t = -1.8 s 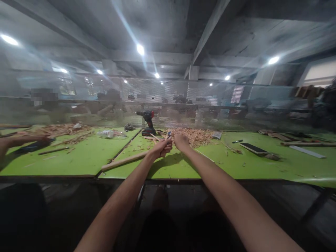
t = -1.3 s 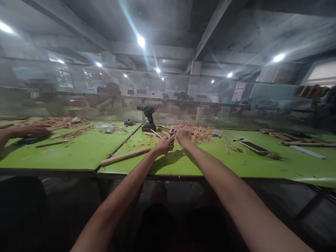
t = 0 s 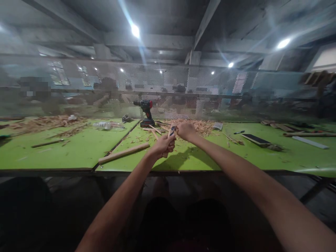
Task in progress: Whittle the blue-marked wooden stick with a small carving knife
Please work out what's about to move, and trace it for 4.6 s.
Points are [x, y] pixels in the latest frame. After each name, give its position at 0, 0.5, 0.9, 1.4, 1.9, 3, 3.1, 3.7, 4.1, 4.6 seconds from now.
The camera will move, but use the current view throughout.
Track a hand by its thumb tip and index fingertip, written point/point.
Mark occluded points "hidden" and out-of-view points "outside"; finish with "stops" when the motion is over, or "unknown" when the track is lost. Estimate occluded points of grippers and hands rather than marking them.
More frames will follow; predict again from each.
blue-marked wooden stick: [170, 138] [172, 142] [170, 145] [169, 154] [173, 155] [176, 165] [179, 167] [174, 169] [172, 173] [180, 183]
small carving knife: [177, 128] [177, 132] [178, 129] [188, 122] [179, 143] [201, 128] [194, 136] [179, 151] [183, 154] [190, 158]
left hand: [178, 132]/[173, 139] [181, 139]/[173, 145] [181, 142]/[173, 147] [179, 148]/[172, 154] [185, 150]/[175, 155] [190, 164]/[180, 169] [191, 162]/[182, 168] [186, 162]/[175, 170] [185, 169]/[175, 179] [194, 179]/[186, 181]
right hand: [176, 131]/[179, 128] [177, 129]/[179, 131] [177, 126]/[180, 128] [184, 124]/[187, 122] [180, 139]/[181, 141] [197, 130]/[200, 129] [192, 137]/[194, 140] [181, 145]/[180, 147] unknown

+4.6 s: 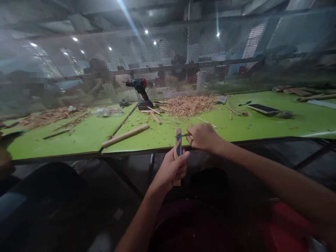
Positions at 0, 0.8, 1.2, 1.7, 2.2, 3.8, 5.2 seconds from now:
blue-marked wooden stick: [177, 157] [175, 158] [175, 164] [180, 168] [192, 176] [187, 183] [169, 172]
small carving knife: [190, 134] [181, 132] [184, 137] [188, 144] hidden hidden [176, 150]
left hand: [191, 152]/[184, 155] [190, 154]/[180, 156] [191, 162]/[181, 164] [195, 165]/[187, 165] [207, 175]/[194, 176] [200, 182]/[188, 183] [184, 166]/[174, 170]
right hand: [188, 134]/[189, 134] [184, 125]/[183, 128] [190, 115]/[190, 118] [187, 136]/[190, 141] [195, 118]/[195, 122] unknown

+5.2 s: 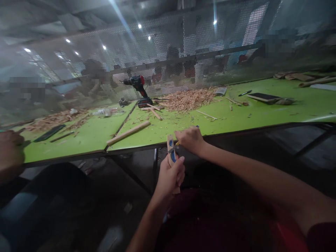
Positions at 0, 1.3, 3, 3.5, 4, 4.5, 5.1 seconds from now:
blue-marked wooden stick: [173, 163] [183, 168] [175, 173] [178, 172] [172, 172] [175, 180] [180, 178]
small carving knife: [178, 143] [187, 150] hidden [184, 152] [178, 145] [183, 146] [189, 148]
left hand: [186, 157]/[177, 162] [198, 162]/[187, 168] [190, 169]/[179, 174] [191, 165]/[182, 172] [187, 167]/[177, 171] [188, 175]/[178, 180] [196, 175]/[184, 180]
right hand: [179, 134]/[179, 136] [188, 141]/[191, 146] unknown

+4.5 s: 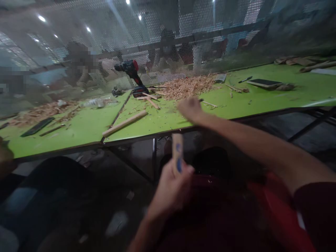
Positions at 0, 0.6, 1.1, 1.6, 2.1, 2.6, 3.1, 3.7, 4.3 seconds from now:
blue-marked wooden stick: [178, 168] [183, 166] [177, 163] [188, 172] [190, 173] [186, 171] [201, 177] [192, 176] [190, 176]
small carving knife: [183, 136] [189, 137] [181, 131] [201, 99] [198, 138] [192, 134] [216, 115] [219, 150] [198, 154]
left hand: [191, 163]/[180, 168] [198, 162]/[186, 168] [192, 157]/[181, 162] [212, 178]/[197, 180] [207, 173]/[195, 175] [203, 168]/[190, 172] [217, 180]/[203, 180] [204, 173]/[196, 176] [204, 171]/[193, 176]

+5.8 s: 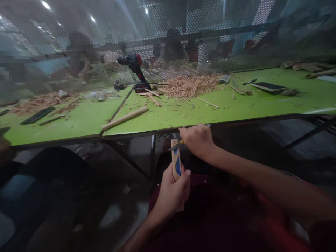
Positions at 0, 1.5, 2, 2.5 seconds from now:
blue-marked wooden stick: [177, 174] [180, 173] [182, 174] [185, 175]
small carving knife: [183, 141] [201, 114] [188, 149] [206, 116]
left hand: [193, 167]/[181, 172] [197, 173]/[187, 177] unknown
right hand: [184, 132]/[184, 136] [203, 114]/[202, 117] [192, 140]/[191, 143] [206, 115]/[206, 121]

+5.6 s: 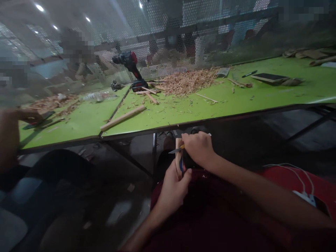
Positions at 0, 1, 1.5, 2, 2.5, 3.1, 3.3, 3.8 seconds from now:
blue-marked wooden stick: [180, 168] [185, 179] [182, 170] [166, 160] [188, 161] [189, 159] [186, 156] [181, 153]
small carving knife: [184, 146] [196, 144] [204, 142] [198, 156] [212, 130] [204, 120] [196, 156] [189, 158]
left hand: [193, 166]/[184, 170] [201, 182]/[188, 183] [194, 164]/[187, 169] [182, 162]/[174, 159] [195, 187]/[190, 156] [193, 175]/[189, 183] [191, 171]/[190, 180] [188, 163]/[187, 186]

